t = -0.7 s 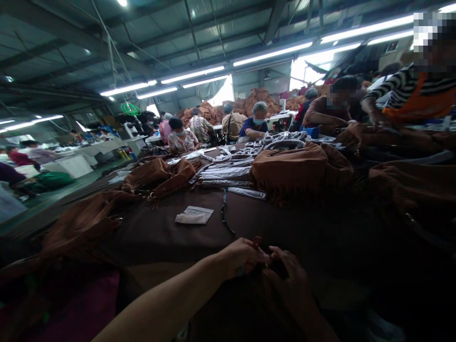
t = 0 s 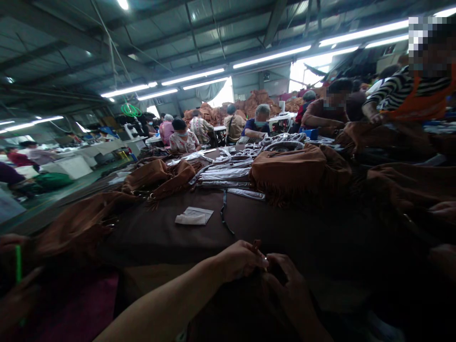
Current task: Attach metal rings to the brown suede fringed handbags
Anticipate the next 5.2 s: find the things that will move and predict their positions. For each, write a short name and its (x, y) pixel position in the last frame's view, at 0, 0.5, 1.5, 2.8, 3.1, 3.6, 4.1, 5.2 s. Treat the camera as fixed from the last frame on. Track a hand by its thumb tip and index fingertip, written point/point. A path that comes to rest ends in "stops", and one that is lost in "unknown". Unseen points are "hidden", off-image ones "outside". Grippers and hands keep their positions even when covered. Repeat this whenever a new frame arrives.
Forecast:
brown suede fringed handbag: (239, 311) (246, 317) (264, 332) (255, 340) (252, 338) (248, 334) (254, 340) (243, 323)
gold metal ring: (265, 260) (265, 269) (276, 275) (279, 274) (276, 275) (272, 279) (279, 264) (269, 263)
left hand: (270, 264)/(265, 266) (268, 262)/(265, 267) (279, 278)/(280, 283) (280, 277)/(285, 282) (279, 283)/(279, 280) (279, 274)/(272, 278) (288, 309)/(280, 279) (267, 275)/(263, 263)
right hand: (267, 273)/(267, 258) (267, 281)/(262, 268) (275, 285)/(270, 275) (280, 285)/(272, 279) (278, 286)/(269, 275) (271, 284)/(264, 276) (280, 271)/(273, 274) (269, 270)/(264, 270)

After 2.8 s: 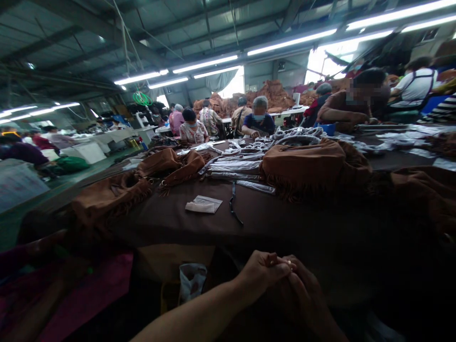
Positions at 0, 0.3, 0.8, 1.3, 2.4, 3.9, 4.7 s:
brown suede fringed handbag: (264, 320) (260, 318) (257, 314) (263, 320) (252, 304) (246, 311) (245, 308)
gold metal ring: (289, 264) (286, 265) (282, 268) (291, 254) (278, 254) (272, 260) (271, 265)
left hand: (292, 266)/(295, 272) (290, 272)/(288, 270) (290, 264)/(281, 267) (301, 296)/(291, 268) (277, 264)/(273, 252) (268, 255)/(265, 251) (278, 264)/(267, 265)
right hand: (290, 275)/(281, 268) (287, 275)/(278, 264) (281, 272)/(273, 264) (290, 261)/(283, 263) (278, 260)/(273, 259) (272, 266)/(269, 266) (268, 270)/(272, 272)

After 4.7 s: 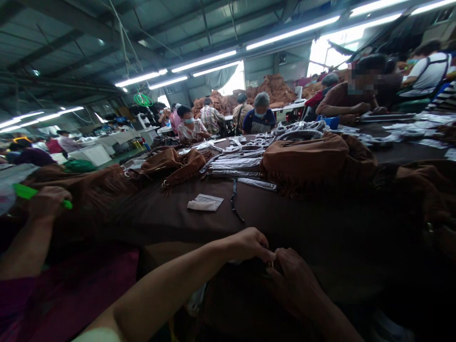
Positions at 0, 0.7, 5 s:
brown suede fringed handbag: (246, 304) (244, 306) (273, 248)
left hand: (279, 261)/(267, 261) (275, 264)/(261, 264) (229, 267)/(234, 264)

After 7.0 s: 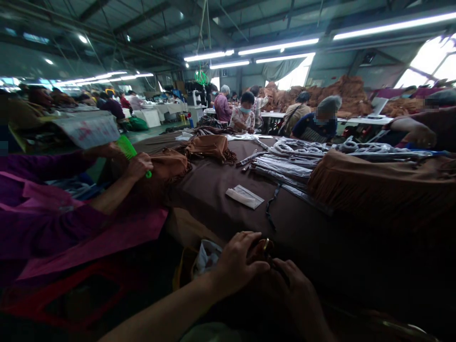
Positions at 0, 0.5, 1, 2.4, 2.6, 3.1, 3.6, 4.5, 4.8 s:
brown suede fringed handbag: (269, 299) (260, 290) (262, 297) (269, 309) (268, 310) (267, 317) stops
gold metal ring: (266, 245) (266, 240) hidden (271, 255) (271, 260) (274, 259) stops
left hand: (266, 263)/(263, 235) (268, 248)/(272, 243) (266, 268)/(274, 242) (276, 279)/(272, 262) (278, 282)/(274, 261) (276, 283)/(274, 264) (277, 290)/(277, 265) stops
right hand: (276, 270)/(270, 263) (274, 245)/(272, 239) (265, 249)/(268, 239) (267, 259)/(267, 248) (267, 265)/(267, 253) (271, 263)/(273, 252) (270, 267)/(270, 262) (270, 270)/(270, 258) (269, 269)/(270, 258)

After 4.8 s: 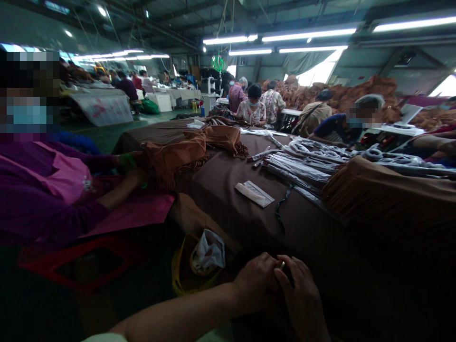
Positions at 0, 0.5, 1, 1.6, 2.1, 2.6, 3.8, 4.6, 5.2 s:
brown suede fringed handbag: (271, 321) (270, 321) (270, 322) (270, 323) (272, 324) (272, 325) (284, 326) (280, 332) (277, 324)
gold metal ring: (282, 265) (283, 267) (282, 266) (281, 266) (281, 268) (278, 268) (280, 278) (277, 276) (279, 272)
left hand: (282, 295)/(283, 270) (282, 295)/(281, 275) (282, 296)/(282, 274) (279, 295)/(281, 270) (281, 299)/(282, 271) (279, 297)/(280, 270) (283, 304)/(275, 281) (282, 303)/(275, 285) (282, 305)/(275, 281)
right hand: (277, 272)/(279, 260) (278, 273)/(279, 260) (276, 272)/(278, 260) (277, 274)/(276, 258) (279, 273)/(276, 262) (277, 274)/(274, 260) (284, 271)/(278, 269) (281, 269)/(278, 267) (276, 275)/(279, 264)

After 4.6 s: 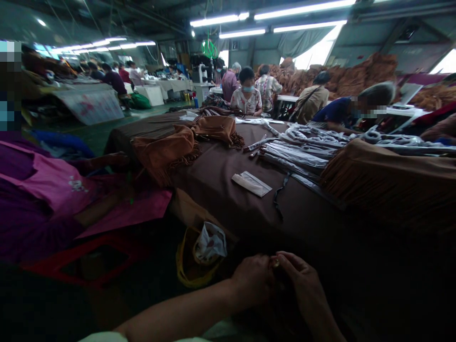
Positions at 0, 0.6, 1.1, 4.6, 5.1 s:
brown suede fringed handbag: (279, 314) (276, 307) (274, 301) hidden hidden
left hand: (281, 287)/(274, 270) (280, 289)/(274, 267) (281, 299)/(270, 261) unknown
right hand: (279, 256)/(276, 254) (275, 262)/(277, 251) (278, 259)/(271, 257) (252, 171)/(254, 171) (265, 141)/(266, 143)

